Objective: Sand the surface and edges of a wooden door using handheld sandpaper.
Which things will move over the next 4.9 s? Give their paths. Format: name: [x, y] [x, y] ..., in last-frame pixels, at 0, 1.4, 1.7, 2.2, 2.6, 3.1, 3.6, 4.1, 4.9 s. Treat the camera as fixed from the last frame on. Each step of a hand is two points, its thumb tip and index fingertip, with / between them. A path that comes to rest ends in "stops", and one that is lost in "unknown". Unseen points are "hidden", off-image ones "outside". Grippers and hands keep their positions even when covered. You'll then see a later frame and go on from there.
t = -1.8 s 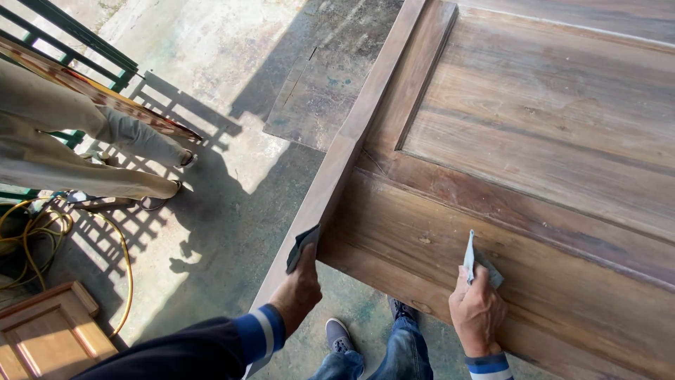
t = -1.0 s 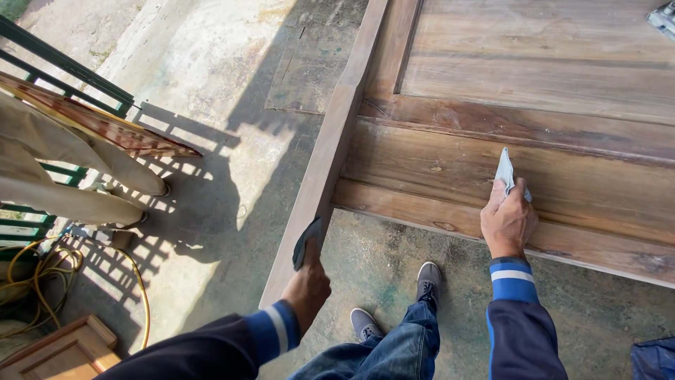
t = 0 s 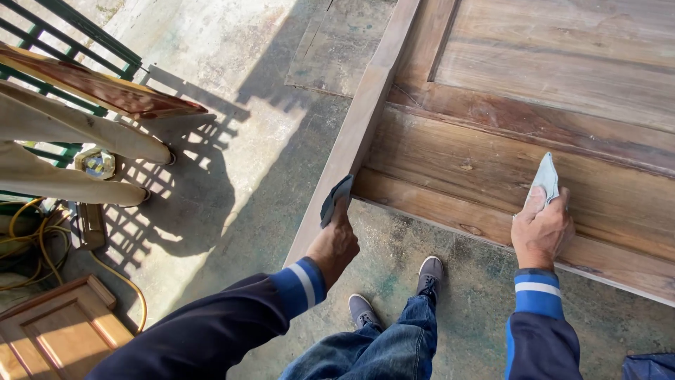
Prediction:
smooth folded blue-grey sandpaper: [335, 198] [325, 239] [321, 261] [318, 258] [318, 266] [361, 273] [352, 251] [337, 261] [309, 215]
frayed folded light blue sandpaper: [546, 179] [548, 178] [547, 173] [546, 172] [550, 176] [409, 238] [363, 217] [343, 232] [306, 160]
left hand: [336, 251]/[330, 237] [334, 281]/[328, 267] [328, 305]/[317, 296] [332, 297]/[327, 285] [331, 312]/[327, 298] [367, 290]/[381, 275] [344, 249]/[348, 256] [312, 260]/[334, 256] [306, 185]/[318, 149]
right hand: [536, 188]/[549, 189] [539, 186]/[547, 189] [537, 182]/[547, 183] [537, 180]/[548, 183] [539, 183]/[551, 184] [422, 234]/[407, 228] [391, 241]/[403, 219] [351, 266]/[359, 254] [299, 234]/[304, 215]

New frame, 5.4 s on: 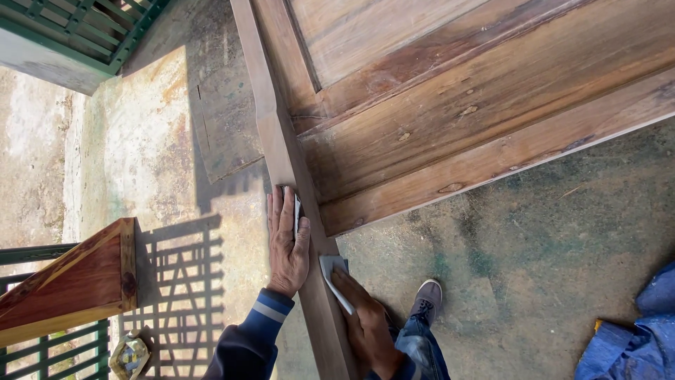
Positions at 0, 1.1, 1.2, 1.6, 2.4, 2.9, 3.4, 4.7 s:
smooth folded blue-grey sandpaper: [335, 279] [328, 256] [328, 271] [321, 269] [359, 377] [347, 343] [334, 286] [388, 317]
frayed folded light blue sandpaper: [294, 214] [295, 212] [293, 212] [293, 209] [289, 211] [290, 208] [276, 214] [343, 340]
left hand: [305, 220]/[287, 188] [307, 221]/[293, 191] [307, 221]/[292, 192] [307, 222]/[293, 192] [304, 221]/[290, 192] [305, 219]/[291, 190] [285, 221]/[268, 194] [342, 321]/[355, 320]
right hand: [347, 305]/[336, 280] [341, 286]/[331, 260] [341, 304]/[331, 276] [336, 306]/[325, 276] outside/[359, 372] [363, 366]/[349, 335] [349, 301]/[337, 277] [399, 332]/[384, 290]

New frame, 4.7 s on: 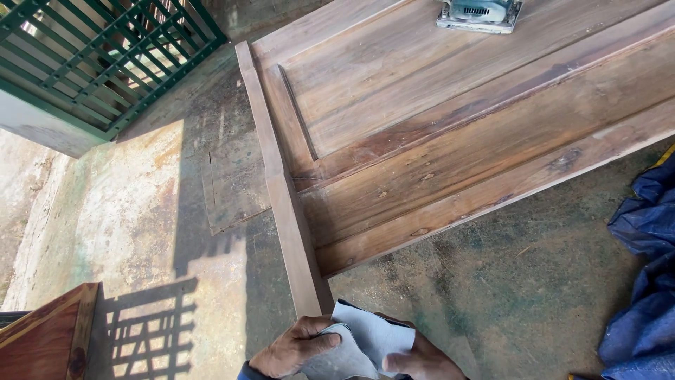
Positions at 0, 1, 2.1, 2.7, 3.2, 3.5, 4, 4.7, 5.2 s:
smooth folded blue-grey sandpaper: [376, 334] [310, 216] [305, 192] [301, 178] [302, 179] [326, 291] [327, 327] [321, 326] [329, 323]
frayed folded light blue sandpaper: [335, 357] [309, 286] [315, 282] [307, 266] [300, 266] [290, 264] [286, 262] [282, 265] [288, 257]
left hand: [336, 338]/[346, 341] [315, 294]/[313, 284] [327, 293]/[321, 276] [312, 283]/[299, 257] [308, 278]/[291, 255] [298, 274]/[287, 253] [296, 272]/[284, 250] [292, 272]/[280, 250] [297, 274]/[286, 248]
right hand: [385, 342]/[373, 313] [312, 219]/[309, 217] [308, 198]/[308, 199] [305, 191]/[303, 192] [306, 192]/[304, 191] [335, 300]/[329, 286] [335, 339]/[330, 324] [330, 335]/[327, 321] [336, 332]/[333, 317]

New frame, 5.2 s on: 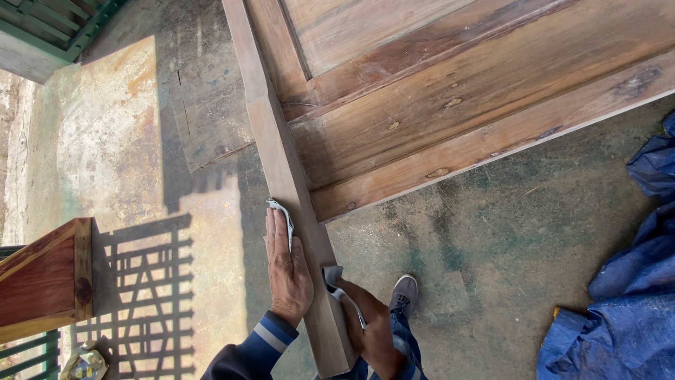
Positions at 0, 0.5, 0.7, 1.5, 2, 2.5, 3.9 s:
smooth folded blue-grey sandpaper: [337, 286] [347, 316] [329, 250] [349, 342] [347, 336] [343, 351] [341, 266]
frayed folded light blue sandpaper: [283, 220] [289, 218] [290, 220] [287, 220] [288, 223] [286, 222] [298, 229]
left hand: [296, 239]/[278, 208] [299, 240]/[285, 207] [300, 244]/[284, 210] [296, 243]/[285, 212] [296, 245]/[284, 212] [297, 242]/[283, 211] [309, 253]/[294, 220]
right hand: [346, 294]/[341, 279] [352, 325]/[346, 306] [335, 270]/[331, 253] [355, 358]/[351, 341] [357, 354]/[353, 339] [356, 372]/[351, 356] [347, 274]/[342, 260]

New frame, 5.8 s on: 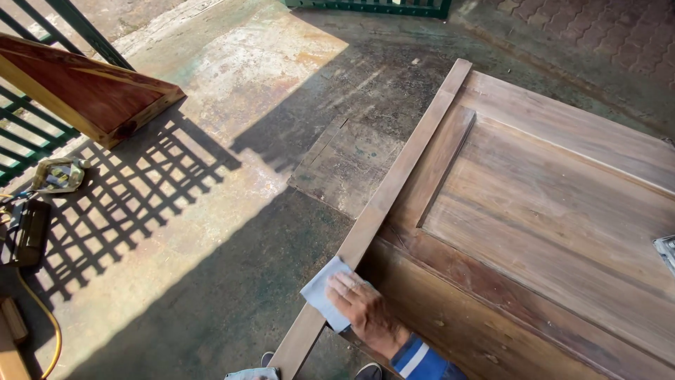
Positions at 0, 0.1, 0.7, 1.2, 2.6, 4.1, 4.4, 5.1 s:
smooth folded blue-grey sandpaper: [328, 292] [371, 241] [332, 285] [330, 293] [379, 258] outside outside [469, 370]
frayed folded light blue sandpaper: hidden outside outside outside [312, 316] [313, 291] [308, 296] [338, 307]
right hand: [342, 295]/[332, 281] [380, 252]/[370, 239] [339, 300]/[329, 281] [331, 312]/[324, 292] [381, 255]/[380, 247] outside outside outside/[469, 360]

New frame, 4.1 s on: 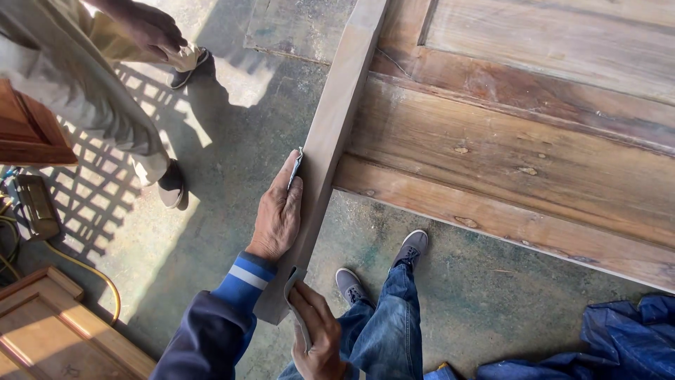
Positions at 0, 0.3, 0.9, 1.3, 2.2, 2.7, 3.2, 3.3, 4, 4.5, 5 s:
smooth folded blue-grey sandpaper: [294, 296] [304, 267] [494, 217] outside [648, 273] [632, 268] [615, 256] outside [562, 245] [591, 267] [585, 255]
frayed folded light blue sandpaper: [296, 167] [292, 173] [325, 176] [417, 188] [457, 192] [439, 199] [453, 201] [407, 184] [497, 217] [526, 216] [530, 216]
left hand: [297, 181]/[294, 153] [294, 184]/[290, 153] [331, 202]/[348, 160] [445, 201]/[442, 168] [471, 218]/[484, 183] [450, 226]/[467, 194] [463, 230]/[481, 197] [431, 206]/[439, 176] [498, 247]/[513, 210] [524, 245]/[555, 216] [520, 255]/[564, 228]
right hand: [297, 311]/[293, 291] [305, 277]/[302, 260] [491, 241]/[493, 207] outside [626, 291]/[647, 264] [612, 284]/[626, 260] [599, 273]/[609, 249] [661, 289]/outside [542, 261]/[549, 234] [581, 291]/[591, 259] [577, 272]/[589, 245]

